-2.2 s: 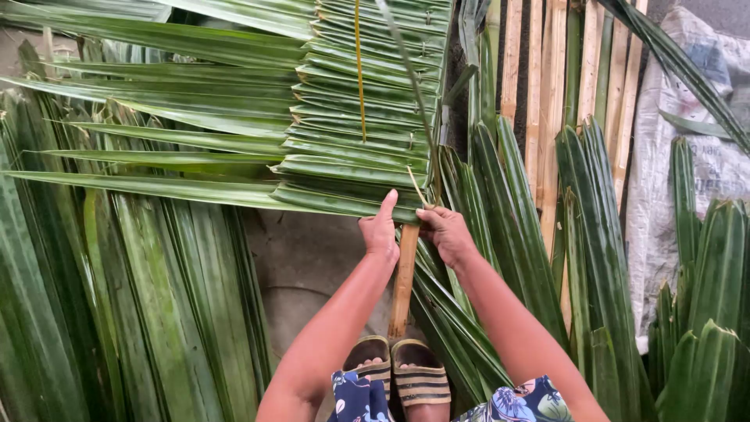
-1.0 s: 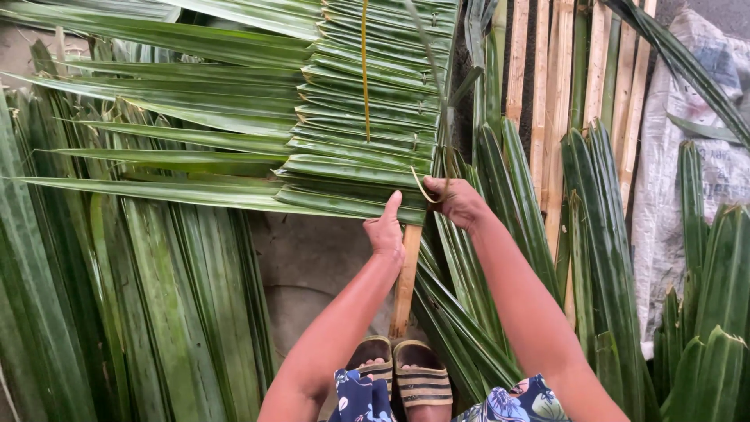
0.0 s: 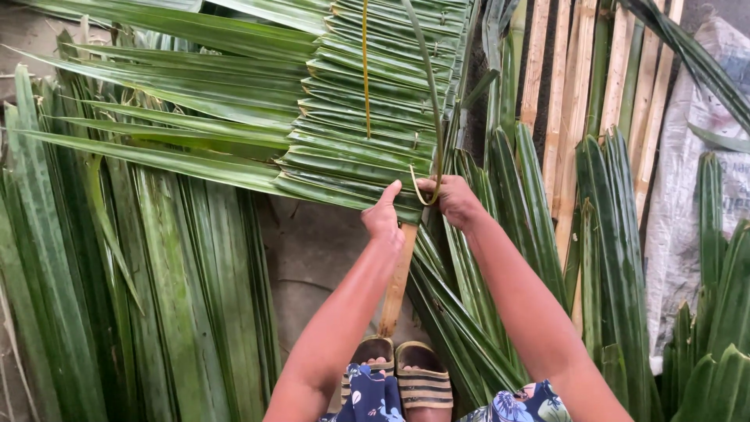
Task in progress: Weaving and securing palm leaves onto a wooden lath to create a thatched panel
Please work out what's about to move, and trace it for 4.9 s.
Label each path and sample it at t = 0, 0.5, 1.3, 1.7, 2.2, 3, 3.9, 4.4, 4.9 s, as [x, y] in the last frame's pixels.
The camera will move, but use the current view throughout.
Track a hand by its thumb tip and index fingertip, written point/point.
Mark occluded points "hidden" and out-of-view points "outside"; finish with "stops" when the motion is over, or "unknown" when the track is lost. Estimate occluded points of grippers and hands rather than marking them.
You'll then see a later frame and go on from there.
thatched palm panel on wooden lath: [369, 105] [369, 102] [368, 100] [369, 102] [368, 100] [373, 99] [358, 95] stops
thin binding strip: [437, 117] [418, 112] [454, 82] [483, 360] [473, 365] [337, 373] [344, 312] [349, 252] [350, 261]
left hand: [400, 181]/[391, 190] [405, 183]/[392, 192] [396, 181]/[382, 188] [404, 180]/[390, 188] [401, 181]/[393, 189] [403, 182]/[398, 189] [389, 173]/[371, 175] [382, 163]/[361, 182] [385, 170]/[370, 195]
right hand: [410, 182]/[419, 186] [408, 189]/[413, 189] [416, 97]/[417, 102] [411, 170]/[412, 172] [409, 176]/[408, 177] [411, 179]/[405, 183] [388, 183]/[393, 181] [399, 185]/[399, 192] [389, 186]/[383, 191]

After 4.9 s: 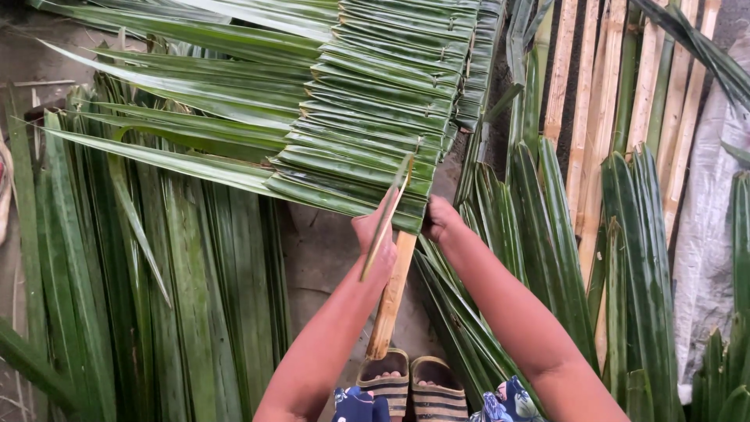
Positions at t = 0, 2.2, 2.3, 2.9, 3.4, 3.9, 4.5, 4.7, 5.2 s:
thatched palm panel on wooden lath: [377, 108] [366, 83] [358, 87] [355, 90] [363, 99] [364, 99] [369, 97] [374, 93] [382, 101]
thin binding strip: [366, 270] hidden [513, 261] [321, 135] [359, 183] [369, 216] [353, 293] [380, 141] [398, 234]
left hand: [405, 181]/[390, 205] [398, 191]/[387, 206] [396, 189]/[385, 201] [374, 176]/[360, 197] [374, 176]/[366, 185] [399, 192]/[392, 198] [393, 201]/[395, 216] [391, 203]/[414, 219] [394, 200]/[435, 233]

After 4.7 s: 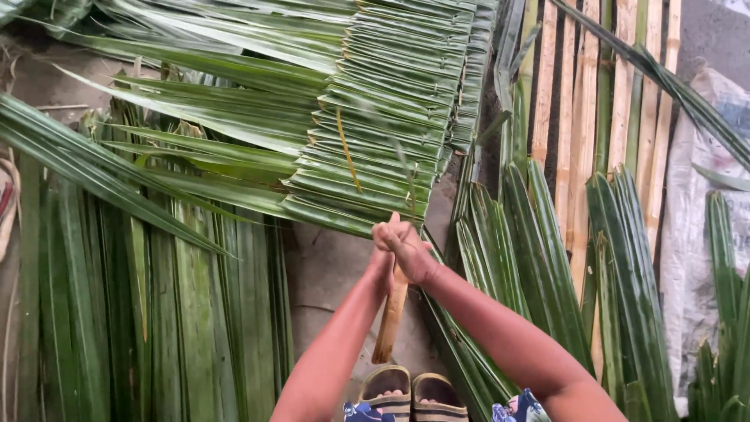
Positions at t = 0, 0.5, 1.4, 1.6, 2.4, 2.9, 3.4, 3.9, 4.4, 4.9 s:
thatched palm panel on wooden lath: [382, 117] [386, 126] [410, 118] stops
thin binding strip: [398, 152] [412, 235] [397, 223] stops
single long palm leaf: hidden hidden [616, 398] [602, 397] [608, 377] outside hidden hidden hidden hidden
left hand: [393, 219]/[415, 234] [394, 218]/[433, 249] [279, 357]/[299, 365] outside [591, 326]/[555, 301] outside/[615, 388] [563, 414]/[560, 386] [621, 391]/[598, 362] [720, 404]/[676, 377] [664, 335]/[607, 334]
right hand: [380, 224]/[388, 249] [384, 257]/[384, 297] [604, 401]/[631, 390] [593, 390]/[614, 380] [605, 390]/[602, 377] [587, 415]/[583, 399] outside outside/[614, 411] outside/[646, 420] outside

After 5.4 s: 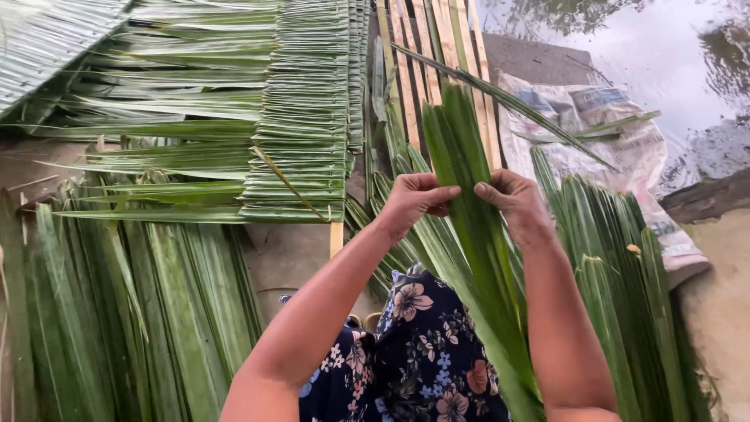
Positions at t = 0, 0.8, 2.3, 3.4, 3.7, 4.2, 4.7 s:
small bunch of palm leaves: [480, 234] [467, 226] [413, 185] [377, 244] [377, 241] [370, 238] [367, 242]
left hand: [459, 188]/[452, 185] [454, 190]/[443, 181] [372, 153]/[356, 156] [305, 247]/[296, 248] [304, 245]/[295, 246] [330, 229]/[321, 231] [329, 230]/[319, 230]
right hand: [470, 185]/[482, 186] [450, 192]/[460, 187] [430, 210]/[434, 195] [354, 239]/[354, 235] [351, 237]/[352, 233] [346, 240]/[349, 236] [346, 229]/[348, 218]

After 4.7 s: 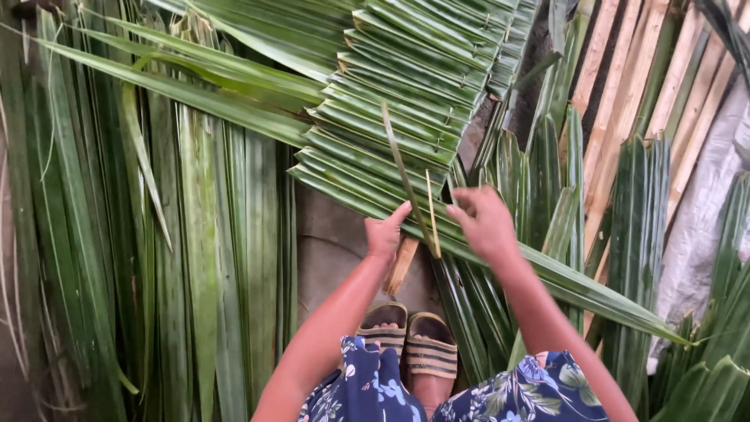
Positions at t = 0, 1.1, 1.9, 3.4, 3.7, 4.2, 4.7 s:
thatched palm panel on wooden lath: [404, 94] [404, 94] [415, 105] [417, 101] [425, 97] [417, 102] [405, 110]
thin binding strip: [402, 173] [402, 173] [402, 173] [402, 173] [402, 173] [402, 173] [454, 134]
small bunch of palm leaves: [457, 237] [464, 241] [432, 222] [351, 187] [356, 192] [356, 194] [361, 196]
right hand: [441, 217]/[447, 198] [434, 244]/[445, 220] [409, 209]/[413, 208] [424, 187]/[438, 182] [427, 186]/[435, 184] [443, 196]/[441, 193] [452, 197]/[453, 194]

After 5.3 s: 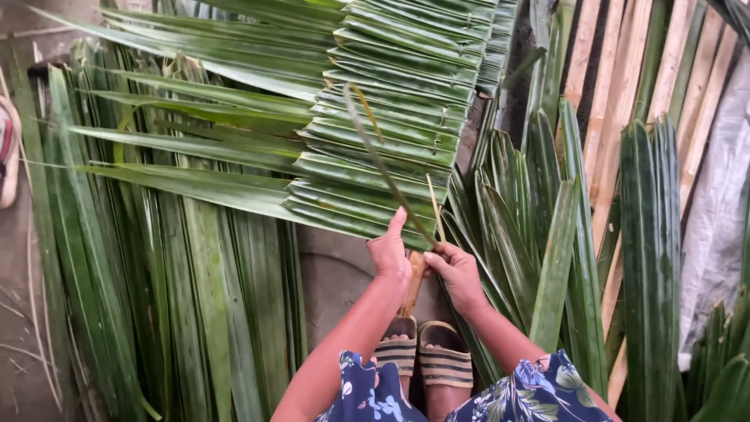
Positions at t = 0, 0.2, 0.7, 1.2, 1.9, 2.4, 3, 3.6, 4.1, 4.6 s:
thatched palm panel on wooden lath: [387, 127] [387, 123] [392, 112] [389, 113] [387, 111] [378, 111] [376, 100] [369, 111] stops
thin binding strip: [382, 170] [393, 164] [388, 158] [368, 152] [368, 152] [368, 152] [339, 94] [549, 270] [456, 357] [382, 357]
small bunch of palm leaves: [349, 213] [350, 210] [350, 204] [353, 191] [344, 192] [338, 188] [334, 189] stops
left hand: [406, 211]/[392, 219] [408, 211]/[396, 219] [416, 205]/[410, 213] [414, 198]/[396, 192] [407, 195]/[394, 196] [403, 196]/[387, 203] [399, 190]/[386, 198] [400, 193]/[382, 201] [402, 192]/[387, 198] [401, 193]/[387, 195]
right hand: [424, 255]/[423, 251] [425, 246]/[423, 242] [433, 229]/[433, 225] [448, 203]/[441, 202] [410, 195]/[418, 188] [414, 193]/[422, 180] [359, 135]/[368, 132] [412, 187]/[417, 186] [408, 189]/[411, 188] [407, 192]/[410, 195]

